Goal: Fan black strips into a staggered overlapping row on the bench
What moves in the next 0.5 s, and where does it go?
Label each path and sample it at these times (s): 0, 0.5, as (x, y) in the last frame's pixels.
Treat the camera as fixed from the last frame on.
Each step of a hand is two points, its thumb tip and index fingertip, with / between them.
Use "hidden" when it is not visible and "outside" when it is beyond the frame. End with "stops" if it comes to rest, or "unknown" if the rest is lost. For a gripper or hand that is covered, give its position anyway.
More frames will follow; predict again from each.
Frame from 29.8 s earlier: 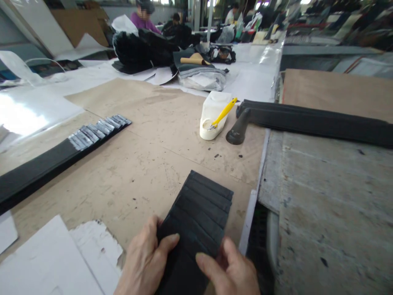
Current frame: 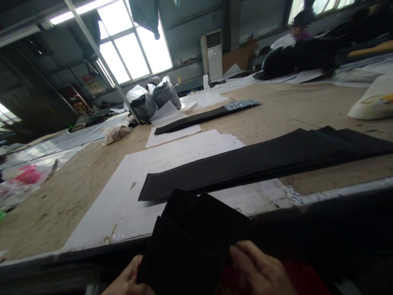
bundle of black strips: (190, 244) (182, 242)
right hand: (233, 248)/(236, 263) (210, 238)/(219, 263)

